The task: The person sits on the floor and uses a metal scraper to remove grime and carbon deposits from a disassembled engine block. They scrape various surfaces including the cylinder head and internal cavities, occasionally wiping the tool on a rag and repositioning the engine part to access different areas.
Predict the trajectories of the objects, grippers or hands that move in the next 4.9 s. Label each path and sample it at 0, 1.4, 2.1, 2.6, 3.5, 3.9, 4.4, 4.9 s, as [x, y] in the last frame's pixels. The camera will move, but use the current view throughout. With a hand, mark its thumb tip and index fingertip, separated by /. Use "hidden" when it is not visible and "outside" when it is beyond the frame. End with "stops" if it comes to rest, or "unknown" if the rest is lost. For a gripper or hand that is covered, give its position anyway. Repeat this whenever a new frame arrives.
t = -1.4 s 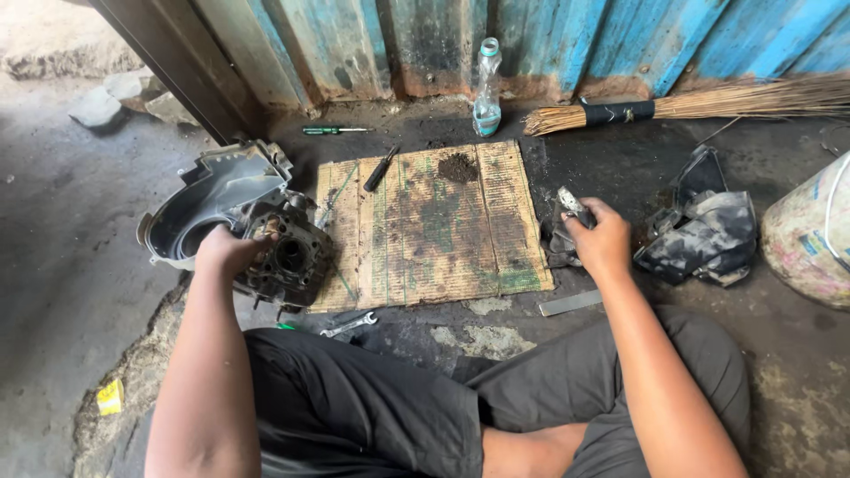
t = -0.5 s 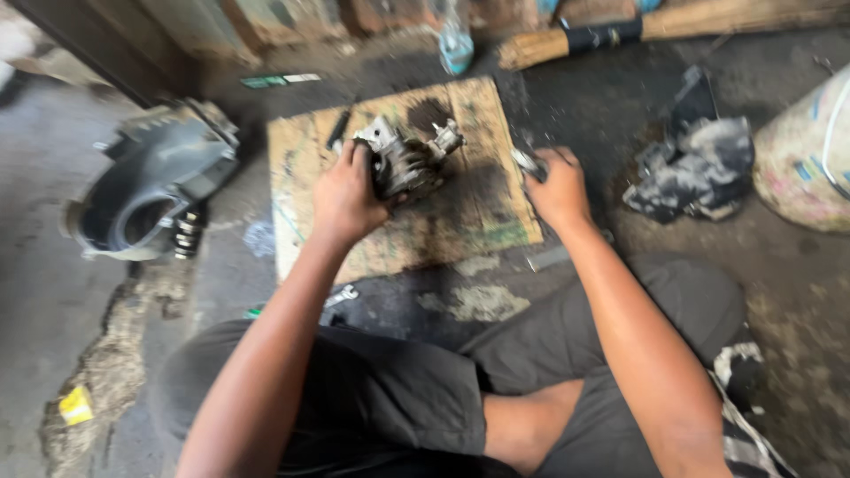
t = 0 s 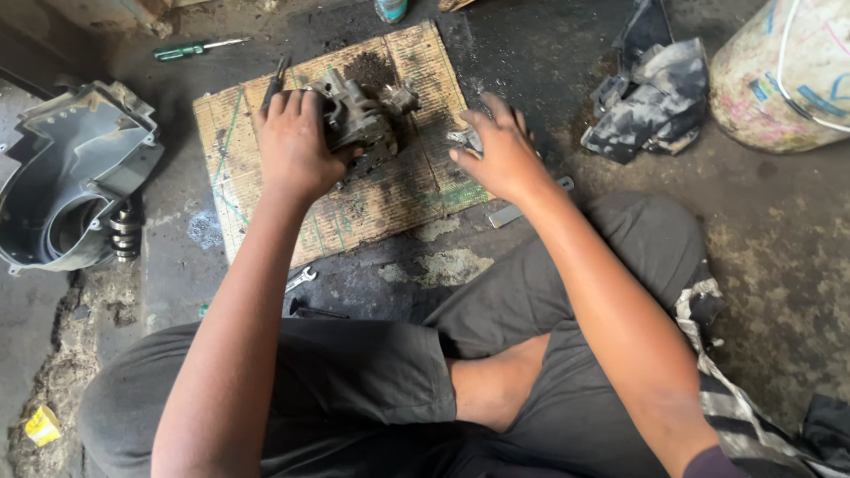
grimy metal cylinder head: [356, 123] [354, 111] [357, 122] [352, 118] [356, 108] [356, 128] [332, 113] [343, 184]
flat metal scraper: [511, 211] [511, 211] [513, 195] [516, 182] [497, 167] [412, 88] [427, 82] [514, 20]
left hand: [355, 153]/[316, 105] [357, 151]/[318, 103] [332, 106]/[333, 75] [331, 100]/[283, 32] [362, 135]/[309, 62] [358, 145]/[278, 53] [315, 110]/[286, 105] [325, 154]/[278, 174]
right hand: [450, 155]/[465, 111] [477, 340]/[466, 327] [527, 207]/[513, 167] [533, 192]/[522, 162] [497, 182]/[497, 170] [433, 95]/[428, 81] [438, 89]/[440, 80] [508, 24]/[512, 32]

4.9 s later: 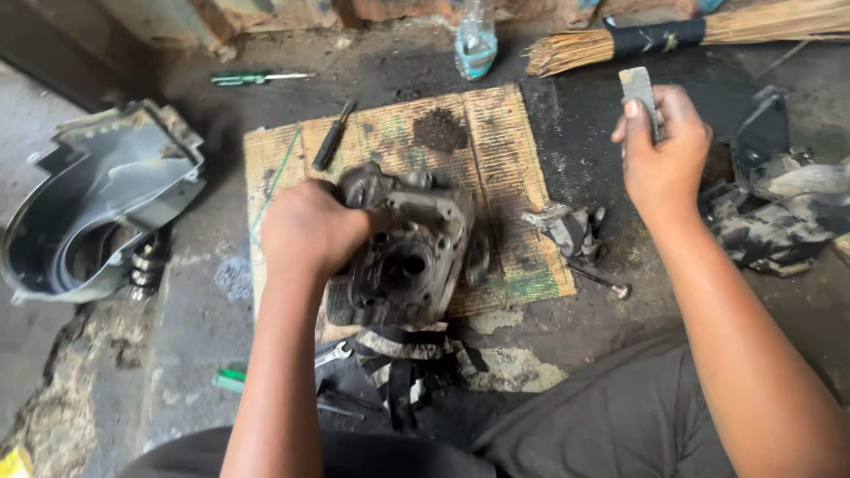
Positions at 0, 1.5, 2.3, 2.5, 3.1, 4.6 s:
grimy metal cylinder head: [402, 252] [406, 220] [406, 229] [402, 224] [402, 219] [403, 229]
flat metal scraper: [639, 100] [469, 205] [517, 156] [487, 182] [441, 251] [486, 213]
left hand: [389, 218]/[331, 228] [441, 232]/[386, 125] [438, 231]/[380, 131] [439, 223]/[380, 128] [436, 214]/[377, 126] [443, 217]/[392, 121]
right hand: [630, 102]/[631, 111] [474, 215]/[474, 237] [513, 162]/[506, 184] [492, 199]/[486, 210] [443, 253]/[461, 273] [482, 223]/[488, 205]

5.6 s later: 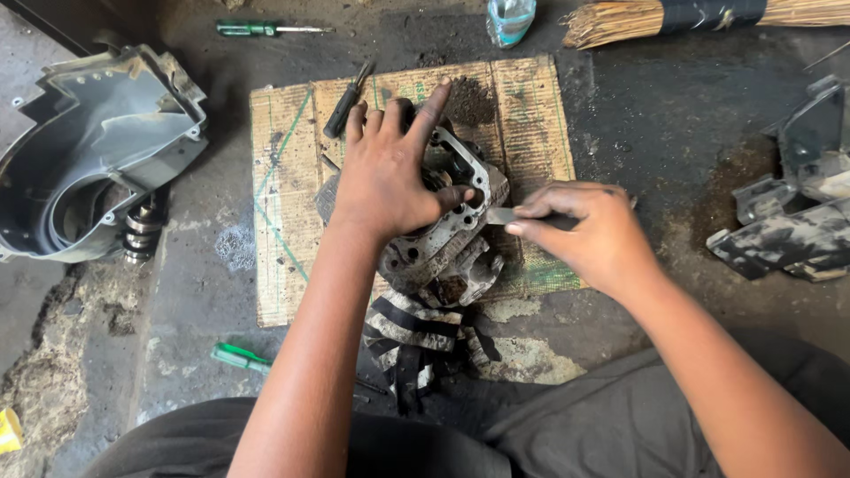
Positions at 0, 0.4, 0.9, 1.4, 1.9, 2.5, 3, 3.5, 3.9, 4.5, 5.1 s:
grimy metal cylinder head: [436, 219] [442, 215] [441, 220] [445, 215] [446, 214] [442, 214] [439, 216] [445, 219] [445, 220] [446, 218] [404, 195]
flat metal scraper: [518, 218] [527, 200] [545, 204] [517, 220] [530, 188] [537, 190] [529, 191] [529, 188] [538, 193] [524, 179] [569, 160]
left hand: [472, 197]/[442, 80] [471, 196]/[445, 77] [478, 202]/[447, 80] [479, 195]/[436, 72] [480, 196]/[435, 75] [480, 201]/[432, 77] [480, 201]/[439, 79] [485, 207]/[460, 93] [478, 204]/[458, 86] [480, 207]/[461, 86] [379, 139]/[352, 109]
right hand: [516, 229]/[525, 212] [526, 203]/[540, 196] [534, 213]/[544, 195] [512, 231]/[520, 222] [525, 206]/[532, 209] [533, 195]/[539, 195] [527, 200]/[534, 190] [526, 196]/[537, 184] [533, 189]/[546, 182] [524, 183]/[537, 183] [554, 163]/[566, 152]

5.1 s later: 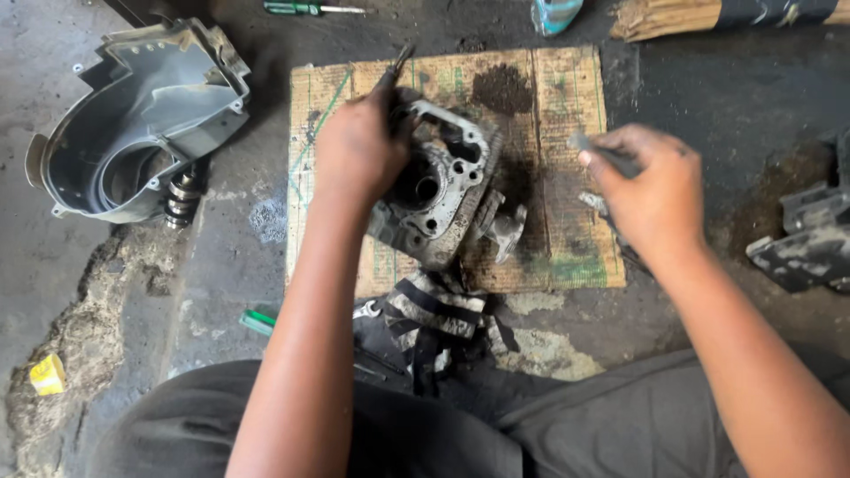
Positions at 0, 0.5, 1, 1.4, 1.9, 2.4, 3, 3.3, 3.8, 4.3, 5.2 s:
grimy metal cylinder head: [432, 183] [449, 194] stops
flat metal scraper: [600, 154] [531, 205] [494, 229] [487, 217] [494, 220] [483, 210] [473, 210] [475, 204] [474, 208] [474, 209] [499, 211]
left hand: [411, 127]/[387, 97] [453, 135]/[403, 84] [446, 140]/[414, 101] [444, 140]/[415, 106] [445, 140]/[417, 104] [446, 135]/[414, 100] [442, 135]/[414, 104] stops
right hand: [585, 157]/[598, 146] [516, 221]/[522, 200] [476, 237]/[490, 246] [487, 228]/[504, 238] [479, 230]/[509, 219] [474, 218]/[498, 219] [472, 219]/[490, 227] [471, 218]/[492, 224] [468, 219]/[492, 225] [466, 221]/[497, 221] [486, 223]/[511, 212]

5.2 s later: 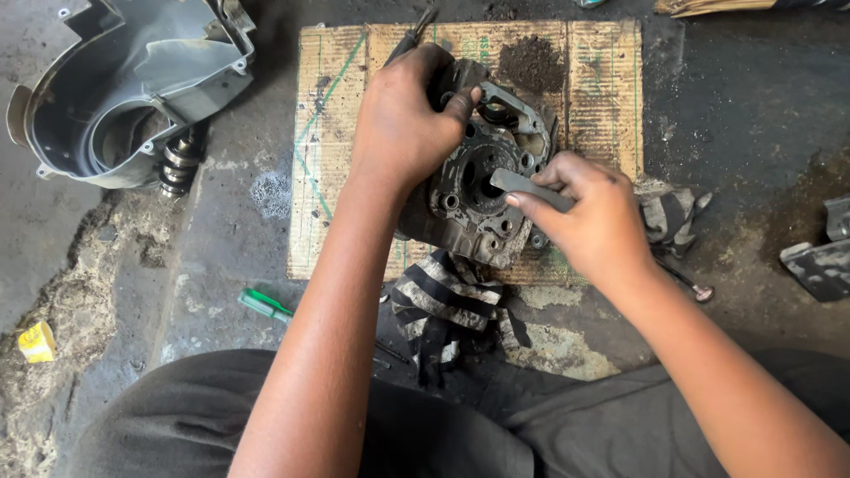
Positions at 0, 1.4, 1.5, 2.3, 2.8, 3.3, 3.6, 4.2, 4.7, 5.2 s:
flat metal scraper: [529, 190] [516, 195] [514, 193] [515, 191] [509, 187] [518, 181] [516, 190] [513, 187] [512, 185] [540, 214]
right hand: [513, 203]/[542, 192] [499, 205]/[526, 189] [499, 204]/[528, 199] [504, 205]/[531, 207] [492, 201]/[522, 192] [500, 185]/[528, 189] [499, 198]/[528, 196] [496, 198]/[530, 197] [501, 200]/[523, 200] [517, 224]/[545, 230]

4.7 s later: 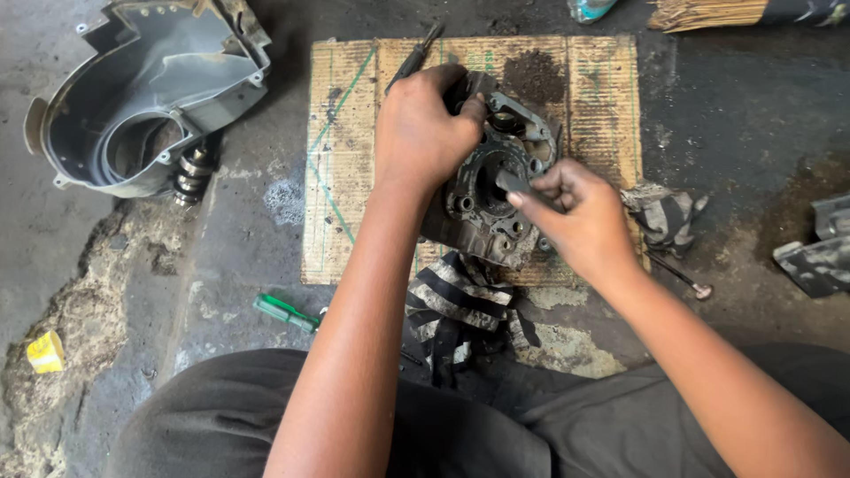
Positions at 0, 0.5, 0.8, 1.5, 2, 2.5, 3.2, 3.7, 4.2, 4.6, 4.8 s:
flat metal scraper: [523, 190] [551, 217] [541, 220] [525, 215] [528, 204] [512, 207] [522, 201] [486, 230] [551, 190] [508, 208] [506, 215]
right hand: [513, 204]/[534, 203] [530, 226]/[556, 232] [517, 226]/[542, 241] [520, 223]/[541, 227] [525, 220]/[546, 194] [536, 222]/[532, 207] [537, 202]/[538, 198] [488, 243]/[489, 246] [561, 188]/[560, 188] [516, 202]/[528, 200] [512, 208]/[517, 212]

